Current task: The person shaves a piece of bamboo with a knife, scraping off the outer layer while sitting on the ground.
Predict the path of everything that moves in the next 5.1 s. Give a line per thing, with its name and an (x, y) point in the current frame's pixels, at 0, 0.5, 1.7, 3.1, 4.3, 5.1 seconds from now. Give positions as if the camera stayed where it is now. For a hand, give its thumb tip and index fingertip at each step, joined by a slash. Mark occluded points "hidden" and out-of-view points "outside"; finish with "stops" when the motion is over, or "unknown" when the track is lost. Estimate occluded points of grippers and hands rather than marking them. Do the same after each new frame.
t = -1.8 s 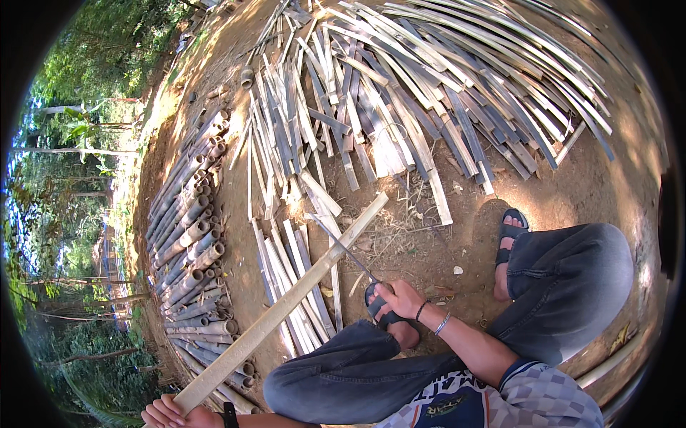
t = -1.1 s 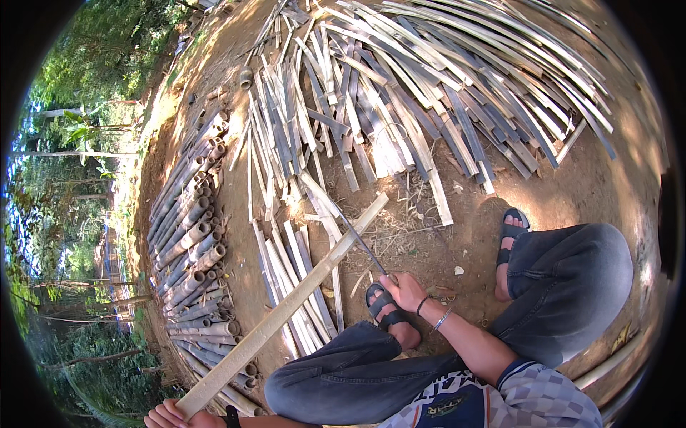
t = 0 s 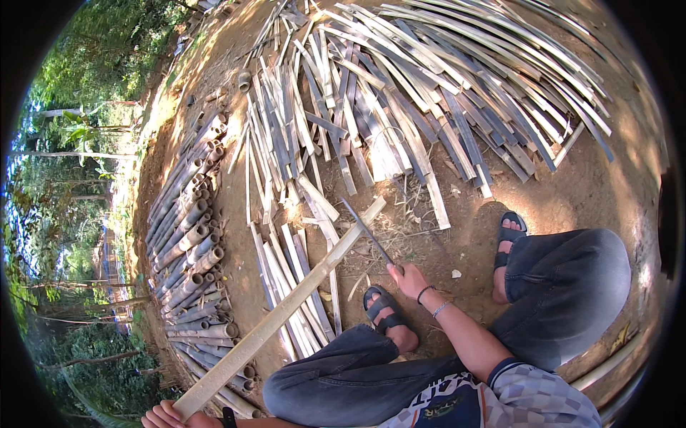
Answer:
long flat bamboo strip: (282, 312) (279, 308) (296, 346) (317, 324) (322, 317) (323, 316)
long knife with wooden handle: (372, 238) (377, 233) (356, 272) (358, 283) (373, 257) (368, 258)
left hand: outside outside/(154, 424) outside outside outside outside
right hand: (388, 268)/(399, 277) (389, 263)/(399, 273) (390, 315)/(407, 297) (391, 307)/(399, 310) (398, 283)/(409, 293) (399, 276)/(412, 283)

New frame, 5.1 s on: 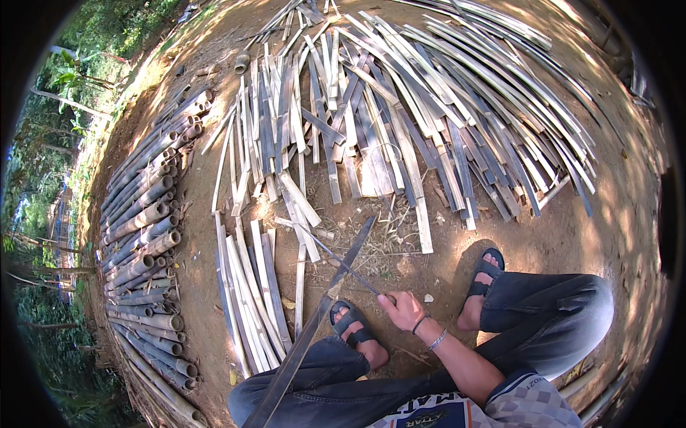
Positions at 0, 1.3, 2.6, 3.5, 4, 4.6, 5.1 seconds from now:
long flat bamboo strip: (310, 328) (314, 320) (302, 345) (298, 345) (293, 351) (294, 350) (288, 346)
long knife with wooden handle: (349, 270) (376, 249) (322, 295) (289, 348) (278, 366) (311, 320) (297, 326)
right hand: (382, 293)/(391, 301) (385, 276)/(394, 291) (363, 332)/(367, 339) (348, 382)/(360, 377) (345, 389)/(358, 383) (355, 363)/(361, 359) (349, 362)/(360, 362)

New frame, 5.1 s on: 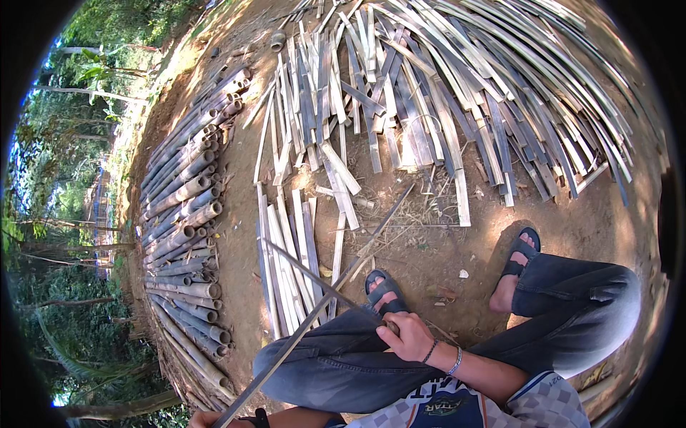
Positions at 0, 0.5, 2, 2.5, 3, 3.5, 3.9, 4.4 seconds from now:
long flat bamboo strip: (318, 308) (321, 307) (322, 307) (321, 306) (327, 302) stops
long knife with wooden handle: (330, 290) (325, 298) (326, 297) (355, 256) (346, 265) (353, 261) (352, 263) (384, 245)
right hand: (378, 329)/(388, 331) (379, 331)/(391, 333) (376, 331)/(389, 330) (388, 301)/(398, 306) (389, 304)/(395, 303) (392, 304)/(394, 304) (394, 300)/(403, 301) (399, 279)/(405, 288)

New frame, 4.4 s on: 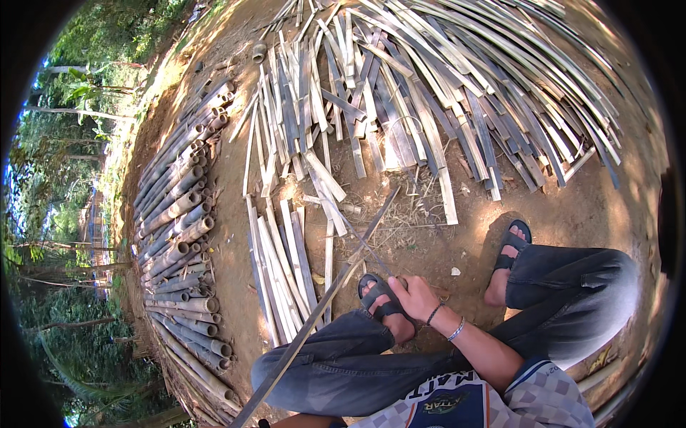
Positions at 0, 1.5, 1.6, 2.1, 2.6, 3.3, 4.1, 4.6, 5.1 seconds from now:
long knife with wooden handle: (370, 249) (310, 306) (322, 286) (326, 280) (310, 306) (307, 312) (330, 281) stops
right hand: (387, 282)/(395, 290) (362, 338)/(377, 336) (368, 321)/(383, 322) (369, 318)/(382, 321) (360, 343)/(376, 342) (364, 340)/(380, 331) (376, 322)/(383, 317) (376, 319)/(389, 320) (375, 320)/(390, 322)

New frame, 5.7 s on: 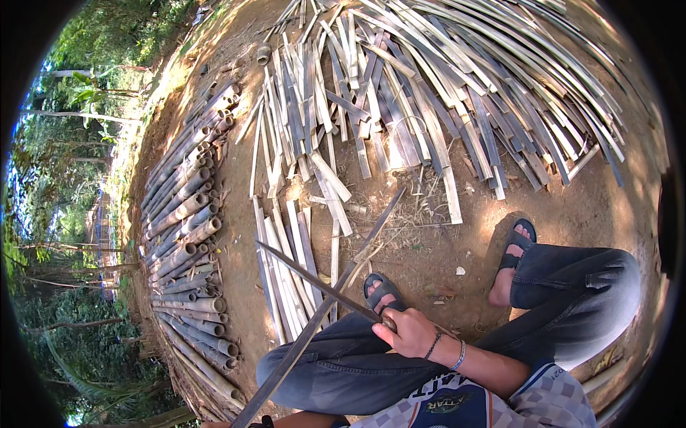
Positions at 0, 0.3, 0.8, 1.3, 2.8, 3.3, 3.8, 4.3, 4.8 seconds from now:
long flat bamboo strip: (324, 308) (325, 308) (327, 304) (290, 340) (153, 283) (151, 274) (154, 276) (151, 282) (153, 282)
long knife with wooden handle: (327, 289) (394, 243) (360, 255) (387, 232) (326, 188) (338, 202) (331, 200) (335, 185) (376, 144)
left hand: outside outside outside outside (25, 220)/(51, 200) (25, 209)/(43, 203) (26, 212)/(41, 205) (24, 222)/(39, 213) (24, 221)/(40, 213)
right hand: (376, 326)/(389, 322) (409, 274)/(417, 285) (392, 290)/(399, 296) (397, 281)/(413, 281) (375, 260)/(380, 252) (376, 263)/(384, 256) (374, 262)/(385, 260) (378, 258)/(383, 261) (401, 219)/(399, 226)

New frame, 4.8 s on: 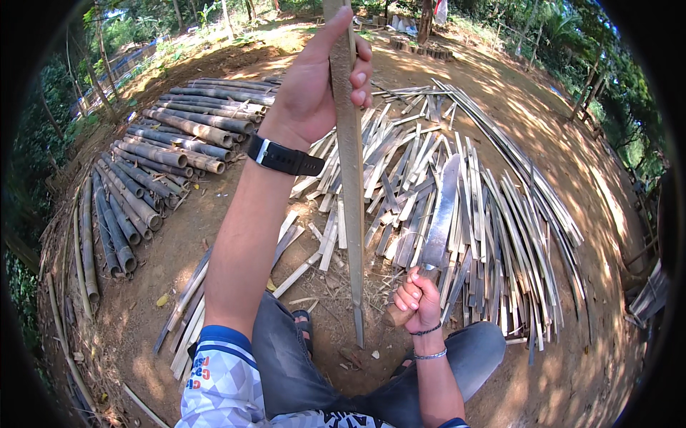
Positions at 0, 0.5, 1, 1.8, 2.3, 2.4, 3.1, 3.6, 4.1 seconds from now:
long flat bamboo strip: (350, 173) (346, 172) (347, 171) (346, 170) (388, 179) (405, 183) (480, 198) (311, 255) (260, 311)
long knife with wooden handle: (437, 230) (474, 235) (471, 229) (374, 243) (398, 235) (411, 227) (485, 184) (380, 330) (399, 283)
left hand: (328, 8)/(361, 46) (332, 16)/(360, 58) (336, 15)/(365, 55) (341, 25)/(378, 42) (359, 44)/(354, 43) (355, 67)/(342, 58) (354, 280)/(337, 265) (231, 295)/(211, 285) (187, 341)/(166, 328)
right hand: (415, 274)/(413, 277) (452, 269)/(450, 275) (450, 265)/(436, 264) (360, 304)/(370, 295) (369, 284)/(382, 282) (381, 276)/(392, 276) (462, 205)/(450, 209) (374, 355)/(381, 366) (393, 326)/(401, 332)

